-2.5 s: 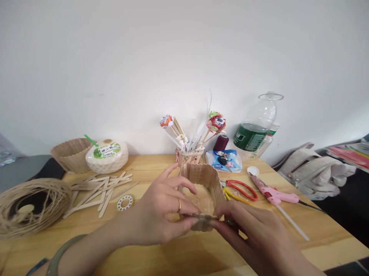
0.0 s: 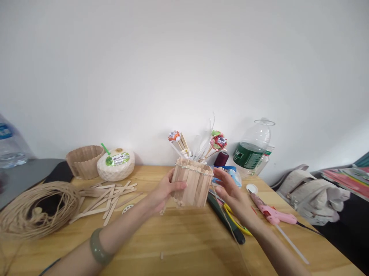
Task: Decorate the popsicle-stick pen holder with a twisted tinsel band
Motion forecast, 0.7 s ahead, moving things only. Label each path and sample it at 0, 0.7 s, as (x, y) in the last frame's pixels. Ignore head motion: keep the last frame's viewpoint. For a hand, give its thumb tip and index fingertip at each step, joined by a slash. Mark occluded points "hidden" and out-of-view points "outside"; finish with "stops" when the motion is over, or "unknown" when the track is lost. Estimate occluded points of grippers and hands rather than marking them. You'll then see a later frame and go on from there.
popsicle-stick pen holder: (192, 184) (194, 210)
twisted tinsel band: (199, 170) (203, 227)
left hand: (188, 184)/(186, 172) (190, 188)/(198, 189)
right hand: (216, 185)/(214, 170) (214, 217)/(220, 207)

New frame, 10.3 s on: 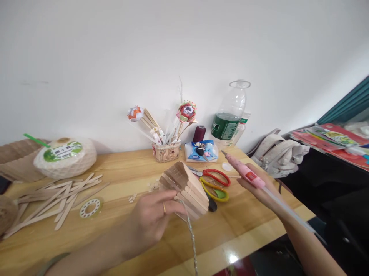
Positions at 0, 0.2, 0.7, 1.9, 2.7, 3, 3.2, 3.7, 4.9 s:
popsicle-stick pen holder: (184, 191) (183, 192) (177, 180) (151, 177) (191, 198) (189, 189) (188, 191) (188, 196) (187, 216)
twisted tinsel band: (191, 230) (184, 228) (173, 222) (158, 192) (199, 196) (197, 183) (195, 182) (195, 187) (194, 199)
pink hot glue gun: (243, 184) (243, 174) (239, 177) stops
left hand: (171, 206)/(187, 213) (168, 199)/(172, 194) (159, 189)/(161, 180) (142, 184)/(147, 176) (183, 196)/(186, 190) (183, 187)/(182, 182) (182, 186)/(181, 182) (182, 192)/(180, 190) (188, 195)/(190, 196)

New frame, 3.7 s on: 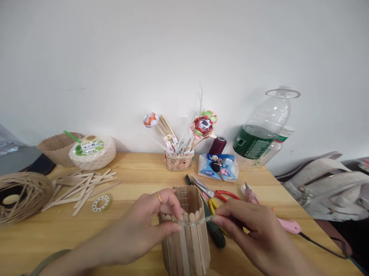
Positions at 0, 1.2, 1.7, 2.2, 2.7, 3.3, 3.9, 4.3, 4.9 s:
popsicle-stick pen holder: (184, 232) (177, 262) outside outside (176, 273) (183, 248) (182, 222) (181, 221) (174, 223)
twisted tinsel band: (195, 222) (190, 243) (191, 246) (191, 250) (191, 250) (192, 251) (191, 251) (188, 251) (182, 245)
left hand: (179, 225)/(177, 220) (181, 239)/(185, 236) (184, 251)/(162, 257) (183, 255)/(164, 261) (183, 264)/(169, 267) (184, 256)/(165, 267) (184, 244)/(178, 253) (180, 246)/(180, 260) (175, 246)/(166, 270)
right hand: (215, 217)/(220, 232) (198, 234)/(200, 231) (198, 243)/(200, 235) (198, 247)/(200, 238) (188, 252)/(194, 248) (201, 255)/(198, 253) (210, 271)/outside (202, 261)/(201, 271) (193, 247)/(197, 270)

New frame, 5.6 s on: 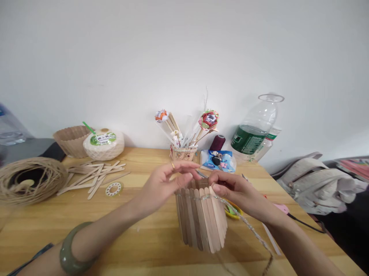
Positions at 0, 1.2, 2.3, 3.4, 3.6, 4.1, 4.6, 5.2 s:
popsicle-stick pen holder: (201, 212) (194, 176) (190, 211) (190, 211) (188, 211) (191, 214) (196, 183) (180, 171)
twisted tinsel band: (222, 202) (202, 177) (196, 211) (193, 201) (196, 195) (198, 199) (199, 201) (197, 182)
left hand: (192, 173)/(200, 168) (201, 197)/(188, 161) (195, 216)/(198, 204) (188, 195)/(201, 198) (188, 195)/(200, 184) (185, 207)/(192, 194) (197, 218)/(182, 164) (174, 181)/(186, 170)
right hand: (210, 185)/(214, 193) (208, 189)/(207, 174) (199, 208)/(199, 209) (199, 199)/(199, 205) (206, 191)/(195, 185) (202, 206)/(197, 186) (206, 200)/(209, 201) (202, 202)/(199, 175)

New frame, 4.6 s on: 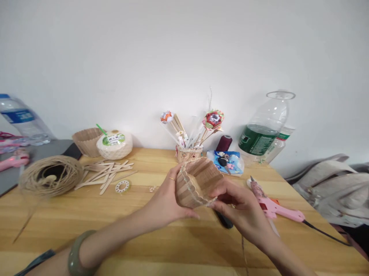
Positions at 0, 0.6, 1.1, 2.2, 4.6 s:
popsicle-stick pen holder: (199, 182) (183, 170) (190, 172) (197, 197) (191, 222)
twisted tinsel band: (202, 200) (199, 181) (198, 188) (205, 185) (203, 202)
left hand: (200, 217)/(186, 163) (177, 180)/(189, 169) (187, 189)/(176, 157) (191, 206)/(187, 180) (171, 199)/(190, 194)
right hand: (208, 199)/(211, 201) (205, 202)/(203, 174) (207, 196)/(203, 187) (224, 186)/(224, 186) (228, 202)/(220, 202)

